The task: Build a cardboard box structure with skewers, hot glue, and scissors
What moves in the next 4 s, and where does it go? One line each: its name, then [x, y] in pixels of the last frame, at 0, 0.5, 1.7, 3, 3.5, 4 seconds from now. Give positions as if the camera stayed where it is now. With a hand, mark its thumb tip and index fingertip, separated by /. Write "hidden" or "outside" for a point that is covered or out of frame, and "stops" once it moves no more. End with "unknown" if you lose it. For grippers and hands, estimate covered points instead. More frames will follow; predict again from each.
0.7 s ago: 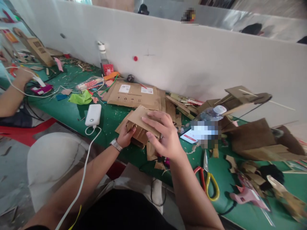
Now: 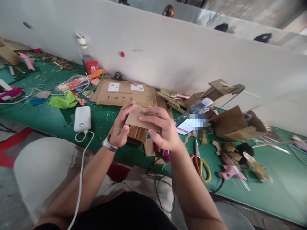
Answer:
small cardboard piece: [142, 119] [142, 120] [139, 118] [142, 119] [135, 110] [102, 100]
left hand: [127, 130]/[135, 106] [131, 127]/[136, 111] [131, 126]/[134, 105] [134, 125]/[135, 107] [122, 119]/[123, 103] [88, 106]/[93, 105]
right hand: [148, 130]/[139, 120] [148, 130]/[140, 120] [144, 131]/[138, 120] [171, 167]/[173, 162] stops

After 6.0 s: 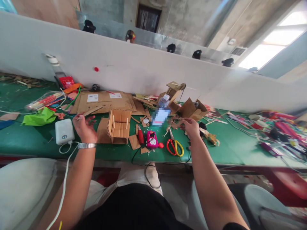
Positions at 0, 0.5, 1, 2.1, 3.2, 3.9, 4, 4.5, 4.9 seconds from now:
small cardboard piece: [90, 112] [96, 119] [85, 104] [130, 105] [120, 133] stops
creased cardboard sheet: hidden hidden hidden hidden hidden [138, 90] [143, 92] [133, 132] [145, 148]
cardboard box structure with skewers: [119, 127] [119, 127] [119, 127] [118, 125] [109, 124] [106, 120] stops
thin stick: [179, 119] [167, 122] [156, 122] hidden hidden hidden hidden hidden hidden
left hand: [83, 115]/[81, 116] [97, 116]/[86, 117] [90, 113]/[74, 109] [118, 129]/[109, 105] [108, 122]/[102, 108] [109, 117]/[99, 105] [107, 117]/[99, 106] [130, 129]/[133, 128] [143, 155]/[144, 152]
right hand: [181, 119]/[182, 119] [168, 122]/[169, 119] [154, 129]/[153, 128] [147, 112]/[148, 106] [137, 113]/[139, 112] [148, 101]/[145, 97] [152, 107]/[151, 101] [150, 143]/[148, 142] [161, 151]/[162, 152]

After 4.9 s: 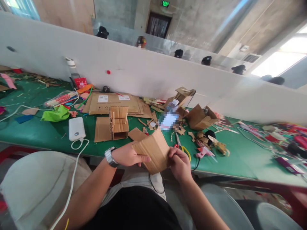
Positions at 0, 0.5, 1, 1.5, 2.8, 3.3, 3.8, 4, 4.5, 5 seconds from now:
creased cardboard sheet: [153, 151] [151, 151] [150, 157] [146, 148] [154, 148] [152, 127] [146, 120] [144, 120] [140, 121] [140, 120]
cardboard box structure with skewers: [119, 123] [119, 123] [119, 123] [119, 123] [119, 123] [119, 123] [124, 127] [123, 130] [121, 132] [121, 132]
red and yellow scissors: [180, 148] [180, 148] [180, 148] [180, 148] [199, 147] [177, 129] [166, 117] [162, 114] [155, 116] [151, 115]
left hand: [152, 159]/[151, 155] [149, 156]/[152, 151] [148, 146]/[145, 149] [142, 136]/[129, 143] [141, 134]/[138, 139] [120, 127]/[111, 109] [130, 130]/[120, 110] [132, 135]/[121, 110] [125, 136]/[119, 109] [125, 136]/[120, 110]
right hand: [169, 157]/[170, 158] [169, 158]/[168, 158] [171, 158]/[167, 160] [169, 148]/[166, 147] [189, 147]/[188, 142] [168, 130]/[174, 126] [159, 118]/[164, 115] [156, 116]/[161, 112] [152, 119]/[158, 114] [151, 119]/[157, 113]

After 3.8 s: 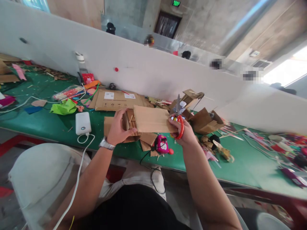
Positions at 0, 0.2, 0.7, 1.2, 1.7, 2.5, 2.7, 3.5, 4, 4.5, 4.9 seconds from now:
creased cardboard sheet: [153, 120] [151, 119] [148, 121] [147, 120] [147, 120] [146, 121] [146, 121] [146, 121] [162, 115] [196, 143] [201, 152]
cardboard box structure with skewers: [130, 126] [130, 128] [128, 130] [129, 130] [128, 130] [128, 130] [128, 131] [128, 131] [131, 127] [125, 122] [127, 121]
red and yellow scissors: [178, 119] [175, 116] [170, 116] [169, 116] [168, 116] [169, 115] [168, 115] [168, 115] [185, 118] [222, 156] [229, 168]
left hand: [136, 129]/[128, 108] [139, 134]/[129, 108] [132, 135]/[127, 107] [133, 135]/[127, 108] [139, 134]/[130, 109] [131, 127]/[129, 110] [131, 126]/[129, 110] [130, 126]/[129, 110] [138, 132]/[130, 110] [127, 122]/[122, 107] [125, 119]/[120, 104]
right hand: [167, 119]/[171, 117] [164, 117]/[169, 113] [159, 120]/[165, 115] [158, 119]/[164, 114] [157, 120]/[165, 114] [157, 120]/[165, 114] [157, 120]/[165, 114] [159, 119]/[166, 114] [175, 118]/[181, 116] [209, 151]/[218, 152] [214, 161]/[222, 163]

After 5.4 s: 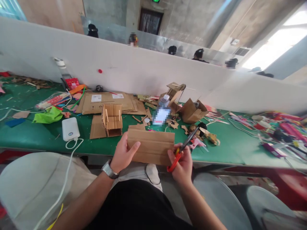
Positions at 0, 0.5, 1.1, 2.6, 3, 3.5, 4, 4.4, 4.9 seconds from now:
creased cardboard sheet: [150, 147] [136, 153] [142, 127] [124, 109] stops
cardboard box structure with skewers: [113, 120] [113, 120] [113, 120] [109, 124] stops
red and yellow scissors: [181, 150] [160, 151] [168, 124] [143, 105] stops
left hand: [138, 141]/[134, 132] [127, 146]/[128, 145] [93, 125]/[94, 118] [108, 119]/[104, 101] [106, 120]/[106, 103] [101, 117]/[106, 104] [102, 118]/[105, 104] stops
right hand: [167, 149]/[174, 148] [148, 154]/[156, 147] [156, 123]/[159, 122] [132, 107]/[136, 101] stops

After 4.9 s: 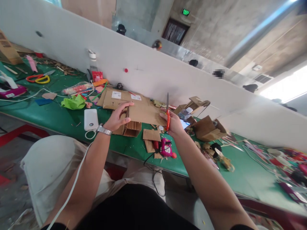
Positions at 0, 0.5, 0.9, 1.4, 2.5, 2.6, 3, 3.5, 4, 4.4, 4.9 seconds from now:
creased cardboard sheet: [146, 114] [146, 114] [147, 115] [163, 113] [154, 114] [153, 114] [153, 113] [154, 113] [155, 112] [156, 109] [157, 109]
cardboard box structure with skewers: [131, 126] [132, 126] [132, 126] [134, 124] [139, 131] stops
red and yellow scissors: [168, 114] [167, 114] [169, 114] [184, 122] [178, 118] [176, 117] [175, 117] [177, 117] [176, 115] [179, 115] [179, 116]
left hand: [130, 119]/[133, 105] [126, 120]/[133, 104] [129, 121]/[132, 103] [139, 125]/[136, 111] [141, 121]/[136, 111] [140, 120]/[136, 111] [136, 117]/[135, 113] [135, 116]/[137, 114] [135, 117]/[136, 115] [135, 116]/[133, 114] [134, 115]/[133, 115]
right hand: [158, 113]/[161, 109] [157, 114]/[160, 108] [159, 115]/[161, 109] [174, 120]/[177, 115] [168, 120]/[173, 112] [166, 119]/[171, 112] [165, 118]/[170, 112] [166, 118]/[172, 112] [166, 118]/[173, 108] [168, 117]/[177, 106] [169, 118]/[181, 106]

